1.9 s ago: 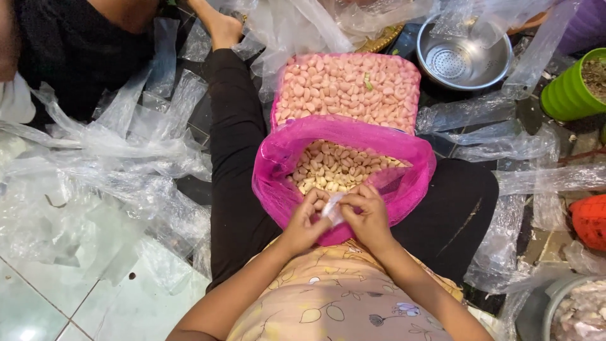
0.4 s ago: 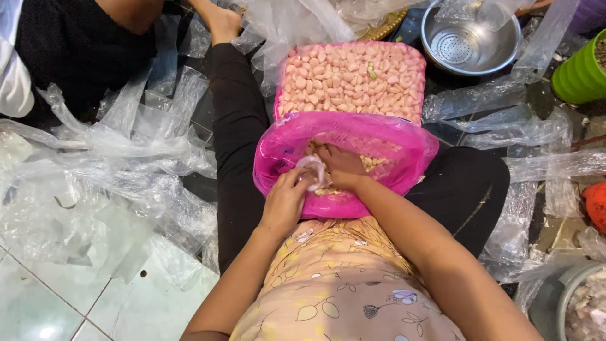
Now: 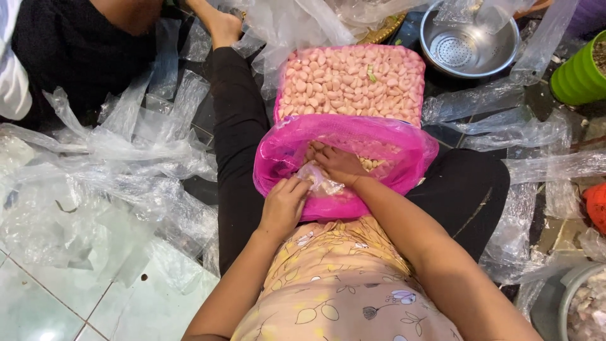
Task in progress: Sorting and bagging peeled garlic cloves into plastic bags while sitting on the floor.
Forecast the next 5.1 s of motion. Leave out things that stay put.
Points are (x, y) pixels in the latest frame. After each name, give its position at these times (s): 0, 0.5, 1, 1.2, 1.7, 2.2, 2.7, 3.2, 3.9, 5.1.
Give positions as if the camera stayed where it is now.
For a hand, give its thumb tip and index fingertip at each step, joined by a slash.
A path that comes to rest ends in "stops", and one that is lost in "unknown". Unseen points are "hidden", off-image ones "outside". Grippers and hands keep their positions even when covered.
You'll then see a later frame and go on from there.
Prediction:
small clear plastic bag: (315, 179) (329, 176) (336, 185) (338, 183) (337, 178) (328, 168) (326, 168) (329, 168) (328, 173) (331, 166)
handful of peeled garlic cloves: hidden (358, 170) (348, 168) (345, 165) (335, 170) (328, 165) (325, 166) (330, 164) hidden hidden
left hand: (307, 193)/(311, 188) (327, 193)/(331, 190) (337, 192)/(337, 190) (336, 195)/(337, 188) (336, 191)/(338, 182) (329, 184)/(333, 177) (326, 185)/(328, 180) (328, 184)/(330, 178) (327, 187)/(329, 182) (330, 184)/(334, 174)
right hand: (313, 168)/(314, 155) (363, 150)/(352, 152) (353, 149)/(344, 150) (352, 150)/(346, 148) (362, 149)/(347, 145) (333, 176)/(337, 156) (347, 153)/(351, 156) (339, 170)/(346, 147) (330, 173)/(333, 161) (364, 137)/(347, 140)

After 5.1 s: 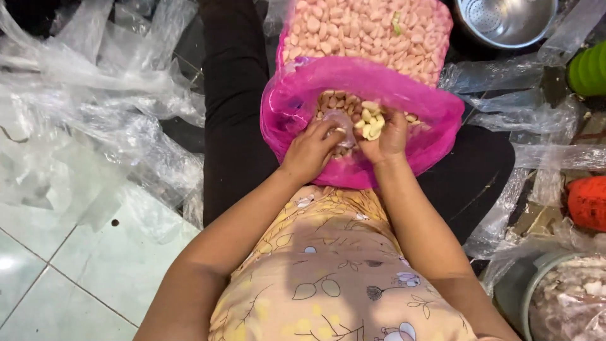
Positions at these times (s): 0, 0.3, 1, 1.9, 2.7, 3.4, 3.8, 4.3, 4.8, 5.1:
small clear plastic bag: (339, 130) (336, 133) (341, 140) (345, 133) (347, 137) (344, 144) (346, 148) (363, 149) (415, 173) (375, 177)
handful of peeled garlic cloves: (370, 122) (360, 116) (356, 117) (373, 125) (352, 132) hidden hidden hidden hidden hidden
left hand: (336, 149)/(341, 140) (336, 151)/(340, 146) (338, 153)/(341, 146) (337, 150)/(341, 145) (347, 149)/(348, 144) (338, 159)/(339, 154) (342, 183)/(361, 171) (349, 167)/(347, 163) (371, 191)/(368, 115) (374, 202)/(375, 186)
right hand: (384, 102)/(362, 103) (374, 95)/(366, 109) (369, 106)/(360, 104) (359, 123)/(362, 122) (373, 104)/(354, 108) (352, 134)/(352, 129) (359, 137)/(358, 135) (353, 169)/(375, 102) (383, 157)/(364, 176) (371, 145)/(364, 139)

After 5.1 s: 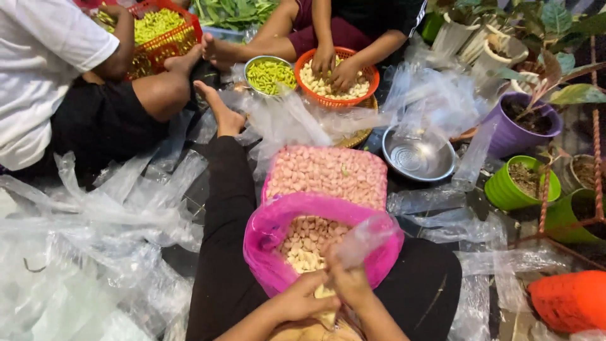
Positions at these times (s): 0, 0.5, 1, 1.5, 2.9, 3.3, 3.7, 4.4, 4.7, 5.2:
small clear plastic bag: (339, 279) (352, 291) (362, 285) (310, 276) (345, 240) (340, 236) (317, 244) (336, 253) (339, 302) (310, 313)
left hand: (339, 301)/(340, 287) (353, 299)/(347, 299) (339, 296)/(340, 310) (306, 271)/(312, 283) (322, 227)/(318, 223) (317, 224)/(314, 223) (312, 239)/(313, 235) (307, 261)/(308, 268) (308, 284)/(310, 292) (324, 284)/(324, 289)
right hand: (332, 253)/(327, 249) (441, 232)/(421, 250) (429, 262)/(423, 257) (302, 294)/(307, 288) (320, 225)/(317, 224) (323, 234)/(321, 238) (317, 250)/(321, 249) (321, 259)/(318, 259) (339, 282)/(336, 262) (340, 273)/(332, 277)

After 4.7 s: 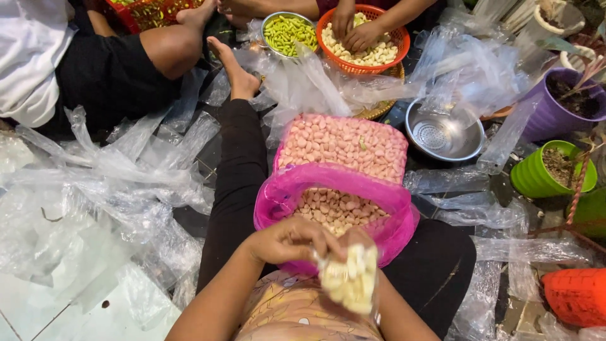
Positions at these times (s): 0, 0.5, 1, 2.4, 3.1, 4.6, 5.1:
small clear plastic bag: (349, 276) (319, 283) (336, 236) (332, 236) (327, 246) (349, 100) (349, 100)
left hand: (320, 256)/(322, 264) (337, 259)/(337, 263) (327, 247)/(327, 247) (323, 239)/(329, 224) (318, 232)/(322, 229) unknown
right hand: (350, 255)/(349, 235) (353, 247)/(343, 250) (351, 231)/(354, 238) (330, 231)/(328, 227) (330, 227)/(328, 230) (383, 263)/(362, 249) (491, 264)/(482, 252)

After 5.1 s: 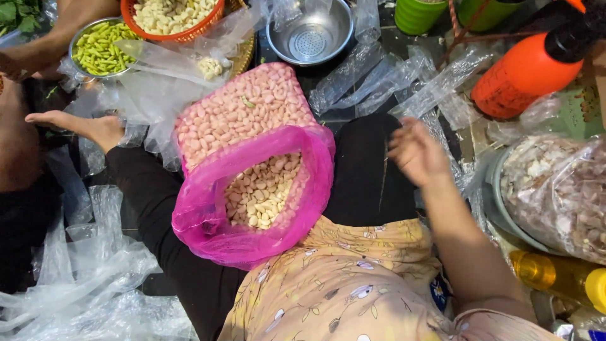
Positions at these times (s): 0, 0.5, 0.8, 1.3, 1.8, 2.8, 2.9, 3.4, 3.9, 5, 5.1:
small clear plastic bag: hidden (447, 120) (313, 163) (235, 196) (201, 212) (248, 200) (251, 215) (250, 216) (260, 225) (273, 219) (270, 217)
right hand: (415, 126)/(403, 120) (454, 128)/(453, 129) (321, 168)/(323, 159) (272, 250)/(263, 209) (266, 233)/(270, 236) (282, 219)/(272, 204) (279, 208)/(275, 205) (289, 210)/(283, 206) (288, 212)/(282, 203) (284, 226)/(275, 213) (279, 227)/(275, 229)

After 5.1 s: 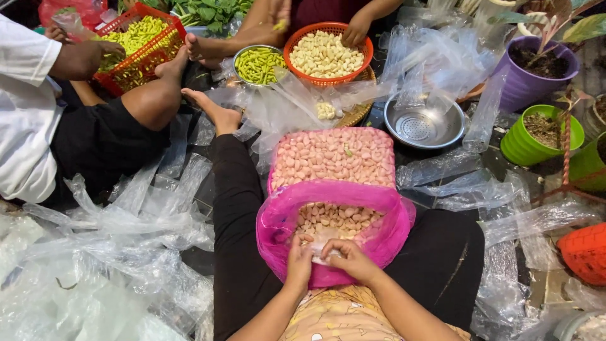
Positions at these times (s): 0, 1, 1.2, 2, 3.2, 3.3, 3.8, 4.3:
small clear plastic bag: (322, 246) (316, 240) (305, 234) (301, 228) (292, 226) (300, 221) (329, 230) (329, 235)
handful of peeled garlic cloves: hidden hidden hidden hidden (347, 221) (349, 221) (353, 216) (332, 220)
left hand: (311, 252)/(312, 242) (312, 256)/(323, 242) (298, 254)/(306, 238) (296, 243)/(301, 235) (287, 244)/(289, 235) (301, 237)/(301, 231) (333, 246)/(332, 239) (333, 244)/(329, 240)
right hand: (327, 259)/(323, 259) (301, 229)/(297, 221) (295, 235)/(295, 218) (306, 228)/(303, 215) (354, 200)/(344, 206) (350, 202)/(342, 207) (354, 201)/(343, 204) (336, 207)/(335, 204)

